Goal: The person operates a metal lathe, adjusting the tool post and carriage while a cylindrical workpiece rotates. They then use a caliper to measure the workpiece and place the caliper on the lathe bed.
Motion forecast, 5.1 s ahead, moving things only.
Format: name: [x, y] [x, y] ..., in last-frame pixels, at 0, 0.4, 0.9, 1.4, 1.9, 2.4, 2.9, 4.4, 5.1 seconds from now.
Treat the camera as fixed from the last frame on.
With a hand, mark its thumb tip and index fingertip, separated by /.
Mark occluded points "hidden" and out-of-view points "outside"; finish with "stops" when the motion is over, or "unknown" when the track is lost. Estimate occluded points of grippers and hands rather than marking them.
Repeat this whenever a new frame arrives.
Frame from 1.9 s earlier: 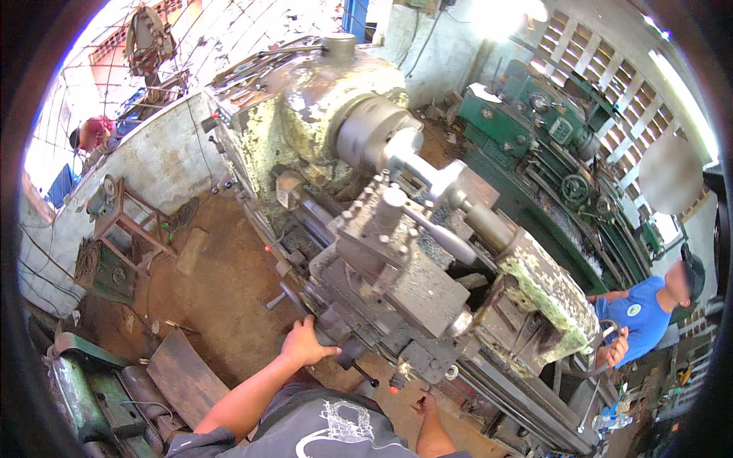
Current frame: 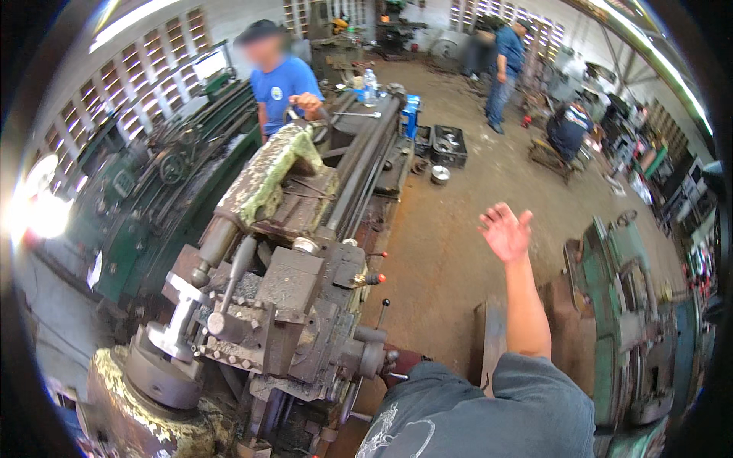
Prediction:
small thin metal tool: hidden hidden [298, 429] [144, 312] [148, 310] [144, 303] [160, 315] [172, 330] hidden
right hand: [519, 214]/[493, 211] [317, 375]/[314, 361] [294, 427]/[295, 421] [144, 306]/[150, 308] [154, 314]/[160, 313] [147, 304]/[153, 309] [160, 309]/[163, 314] [173, 324]/[178, 326] [170, 325]/[178, 325]

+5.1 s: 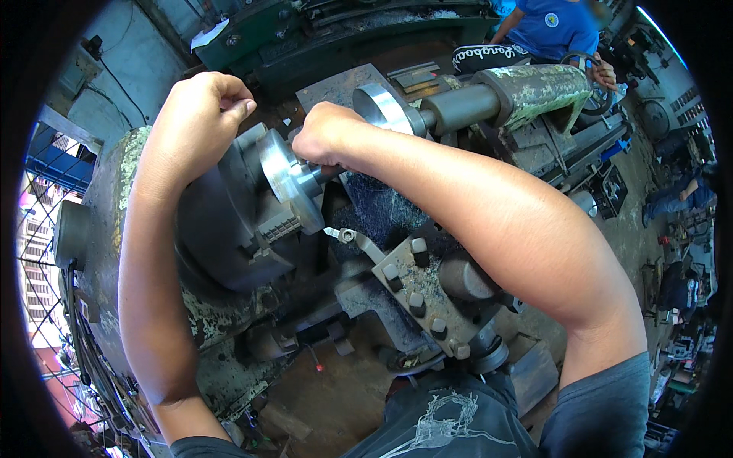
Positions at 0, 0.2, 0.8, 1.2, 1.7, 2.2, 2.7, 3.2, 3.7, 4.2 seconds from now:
left hand: [247, 102]/[242, 100] [244, 100]/[238, 99] [240, 101]/[232, 99] [240, 99]/[230, 97] [240, 95]/[230, 93] stops

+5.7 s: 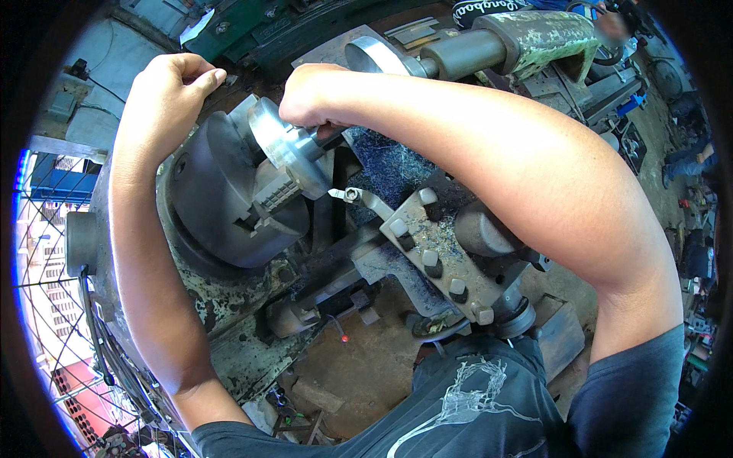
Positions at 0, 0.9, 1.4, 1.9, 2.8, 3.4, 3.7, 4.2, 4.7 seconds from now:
small thin metal tool: hidden [244, 66] [194, 57] [148, 201] [167, 379] hidden hidden hidden hidden
red-knobbed spindle lever: [342, 333] [342, 333] [342, 333] [342, 333] [342, 333] [342, 333] [342, 333] [338, 320] [340, 317]
left hand: [218, 72]/[208, 75] [240, 72]/[239, 64] [189, 63]/[184, 60] [143, 83]/[144, 64] [173, 388]/[170, 384] [266, 417]/[266, 416] [354, 342]/[336, 333] [345, 320]/[343, 321] [342, 322]/[344, 324]
right hand: [297, 119]/[309, 128] [244, 68]/[260, 76] outside [641, 249]/[637, 255] [539, 283]/[536, 283] [536, 323]/[535, 323] [537, 325]/[536, 323] [525, 330]/[538, 298] [519, 320]/[532, 289]

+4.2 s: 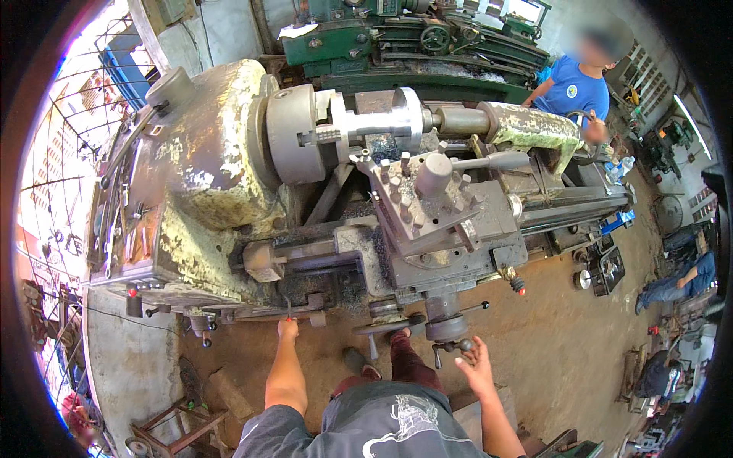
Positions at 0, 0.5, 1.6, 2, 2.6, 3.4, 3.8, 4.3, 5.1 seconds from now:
black-knobbed feed lever: [476, 307] [476, 307] [476, 307] [476, 307] [476, 307] [476, 307] [476, 307] [471, 308] [462, 311]
left hand: [294, 317]/[292, 318] [290, 320]/[290, 324] [361, 325]/[369, 331] [363, 327]/[369, 331] [365, 329]/[371, 334] [358, 329]/[366, 336] [357, 329]/[341, 331] [430, 343]/[418, 333] [414, 341]/[403, 345]
right hand: [457, 360]/[476, 337] [453, 344]/[471, 328] [463, 353]/[453, 341] [449, 359]/[453, 333] [458, 358]/[450, 330] [439, 341]/[457, 313] [443, 336]/[452, 313] [473, 298]/[478, 300] [455, 305]/[457, 310]

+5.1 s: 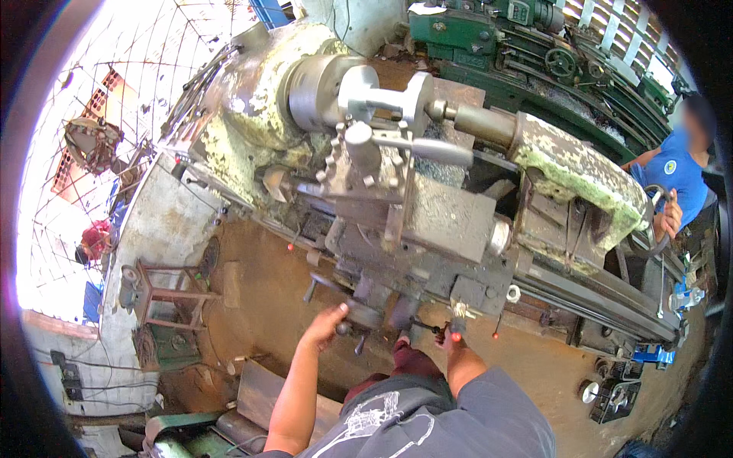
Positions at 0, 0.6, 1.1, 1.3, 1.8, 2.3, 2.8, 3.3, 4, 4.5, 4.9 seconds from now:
left hand: [346, 311]/[344, 312] [396, 454]/[394, 456] [442, 437]/[434, 438] [492, 413]/[488, 416] [503, 440]/[497, 443] outside outside [566, 431]/[561, 428] [557, 457]/[551, 457] outside/[554, 457] [562, 457]/[558, 451]
right hand: [441, 324]/[440, 329] [519, 378]/[518, 383] [530, 357]/[528, 359] [556, 370]/[556, 374] [584, 402]/[582, 402] [596, 392]/[593, 392] [597, 408]/[597, 404] [606, 405]/[604, 408] [597, 388]/[594, 389] [587, 397]/[584, 400] [595, 391]/[592, 394]

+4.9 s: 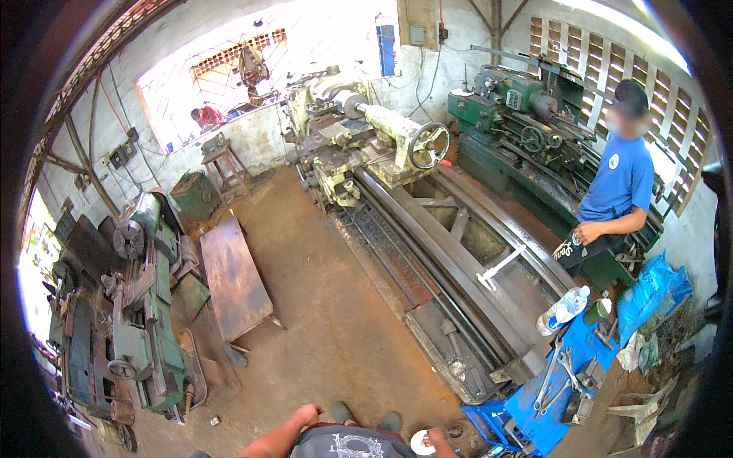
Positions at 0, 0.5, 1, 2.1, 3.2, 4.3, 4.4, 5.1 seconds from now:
left hand: [317, 419]/[322, 413] [327, 421]/[330, 415] [320, 425]/[324, 420] [324, 417]/[322, 414] [253, 437]/[256, 437] [99, 337]/[98, 336] [102, 335]/[100, 334] [122, 315]/[118, 317]
right hand: [426, 432]/[422, 434] [413, 428]/[411, 431] [413, 426]/[410, 429] [420, 426]/[417, 425] [317, 400]/[318, 402] [275, 358]/[274, 359] [274, 356]/[272, 357] [298, 438]/[305, 441]

